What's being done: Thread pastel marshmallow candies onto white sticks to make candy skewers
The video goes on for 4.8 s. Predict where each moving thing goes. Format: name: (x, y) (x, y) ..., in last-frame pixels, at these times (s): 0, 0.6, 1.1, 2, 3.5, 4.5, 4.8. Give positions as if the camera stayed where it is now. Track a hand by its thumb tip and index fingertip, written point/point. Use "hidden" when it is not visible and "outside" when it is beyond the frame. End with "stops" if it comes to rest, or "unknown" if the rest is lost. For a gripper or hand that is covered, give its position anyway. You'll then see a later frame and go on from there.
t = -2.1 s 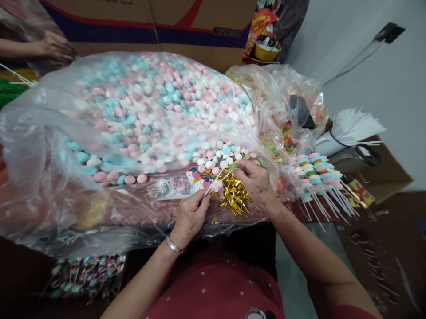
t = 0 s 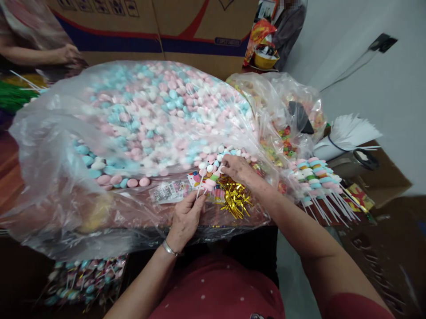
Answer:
thin white stick: (201, 183) (211, 181) (212, 182) (211, 183) (204, 184) stops
white marshmallow: (223, 167) (231, 164) (230, 165) (229, 167) (219, 177) stops
left hand: (204, 196)/(206, 204) (208, 197)/(213, 198) (208, 198)/(214, 197) (208, 197)/(213, 196) (205, 198)/(206, 208) stops
right hand: (224, 169)/(223, 170) (230, 168)/(228, 162) (228, 171)/(228, 163) (230, 170)/(226, 163) (255, 177)/(248, 176) (248, 177)/(244, 178) (254, 189)/(251, 191)

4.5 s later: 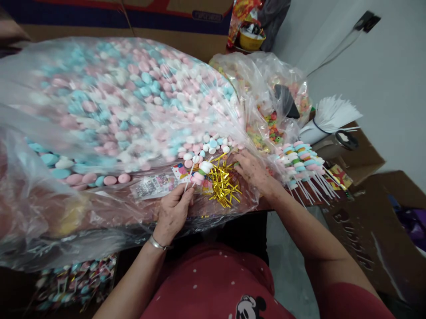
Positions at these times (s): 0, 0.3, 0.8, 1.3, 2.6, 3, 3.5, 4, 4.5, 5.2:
white skewer with pink marshmallow: (198, 178) (198, 177) (198, 178) (199, 179) (206, 182) (206, 181) (207, 186) (187, 176) stops
thin white stick: (190, 177) (188, 176) (188, 177) (189, 178) (203, 177) (204, 176) (207, 179) (175, 172) stops
green gummy candy: (202, 172) (202, 171) (202, 172) (203, 172) (210, 176) (211, 177) (212, 182) (189, 170) stops
white marshmallow: (206, 167) (205, 166) (206, 167) (206, 167) (215, 172) (215, 173) (217, 179) (190, 165) stops
dark red gummy candy: hidden hidden hidden hidden (223, 163) (224, 162) (222, 174) (192, 157) stops
left hand: (193, 189)/(195, 196) (192, 189)/(195, 196) (192, 189)/(195, 192) (193, 190)/(196, 193) (198, 192)/(202, 195) (197, 192)/(202, 195) (198, 194)/(203, 199) (184, 186)/(187, 193) stops
right hand: (236, 164)/(232, 166) (242, 176)/(240, 178) (237, 173)/(234, 176) (241, 177)/(238, 177) (223, 169)/(219, 166) (226, 165)/(224, 162) (221, 177)/(222, 174) (210, 154)/(202, 153) (206, 158)/(201, 158) (227, 149)/(224, 150)

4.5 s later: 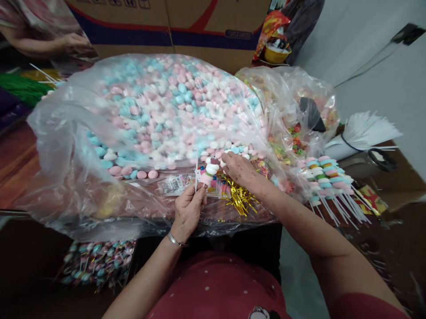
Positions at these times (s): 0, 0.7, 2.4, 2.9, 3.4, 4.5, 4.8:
white skewer with pink marshmallow: (207, 179) (208, 179) (210, 179) (212, 179) (215, 181) (222, 185) (221, 185)
thin white stick: (196, 175) (198, 174) (201, 175) (203, 177) (207, 180) (218, 182) (217, 181)
green gummy candy: (210, 174) (211, 174) (213, 173) (215, 174) (219, 177) (227, 182) (226, 182)
white marshmallow: (212, 169) (213, 169) (216, 168) (218, 169) (223, 172) (231, 179) (230, 178)
pale pink and white marshmallow: hidden hidden (241, 160) (233, 175) (237, 171) (240, 166) (241, 167)
left hand: (203, 188)/(206, 194) (205, 188)/(207, 196) (206, 189)/(209, 192) (206, 189)/(209, 191) (211, 192)/(213, 199) (215, 194)/(219, 197) (215, 193)/(216, 201)
right hand: (225, 165)/(220, 164) (246, 158)/(244, 159) (240, 161)/(240, 162) (232, 174)/(233, 177) (236, 172)/(238, 168) (244, 170)/(235, 159) (241, 170)/(236, 161)

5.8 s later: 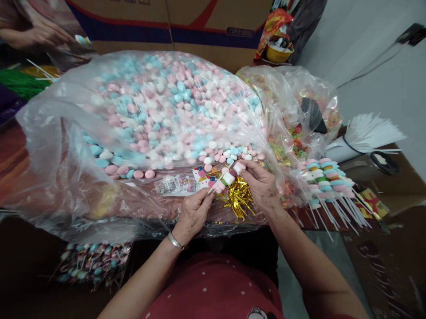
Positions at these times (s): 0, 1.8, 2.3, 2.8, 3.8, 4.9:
white skewer with pink marshmallow: (220, 186) (217, 187) (215, 191) (356, 163) (350, 179) (350, 179)
thin white stick: (216, 182) hidden (206, 181) (206, 179) (206, 173) (212, 173)
pale pink and white marshmallow: (239, 167) (233, 170) (228, 174) (354, 152) hidden hidden
right hand: (239, 171)/(239, 162) (226, 178)/(236, 156) (218, 186)/(226, 162) (354, 163)/(351, 146) (238, 158)/(231, 154) (240, 162)/(235, 158)

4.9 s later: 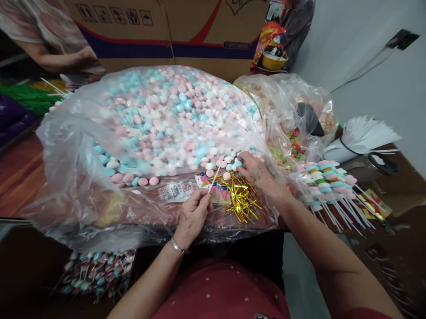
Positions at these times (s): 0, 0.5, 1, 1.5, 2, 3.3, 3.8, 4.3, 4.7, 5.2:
thin white stick: (214, 178) (215, 177) (225, 184) (225, 185) (224, 184) (218, 190) (220, 193) (226, 193) stops
blue and white marshmallow: (238, 163) (239, 163) (240, 163) (239, 166) (238, 168) (230, 169) (229, 176) (241, 169) (236, 177) (232, 178)
left hand: (210, 194)/(211, 201) (210, 195)/(211, 202) (215, 199)/(218, 201) (215, 199)/(220, 199) (215, 199)/(219, 202) (218, 201)/(215, 205) (214, 204)/(210, 215) (221, 207)/(218, 208) (219, 207)/(216, 210) (225, 208)/(215, 213)
right hand: (241, 166)/(236, 163) (237, 170)/(231, 169) (239, 165)/(240, 162) (239, 169)/(239, 164) (238, 172)/(238, 167) (229, 170)/(232, 164) (233, 179)/(227, 177) (242, 170)/(241, 168) (242, 175)/(231, 168) (236, 180)/(226, 168)

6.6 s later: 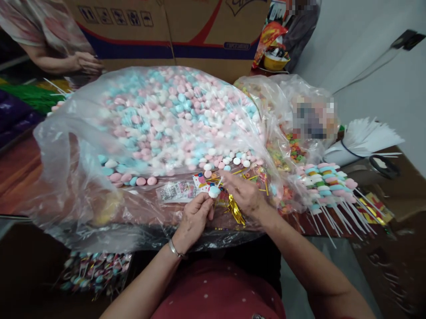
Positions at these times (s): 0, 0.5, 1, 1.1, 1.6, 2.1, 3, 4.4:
thin white stick: (216, 188) (216, 185) (218, 186) (218, 186) (225, 189) (224, 189) (225, 188) (215, 179)

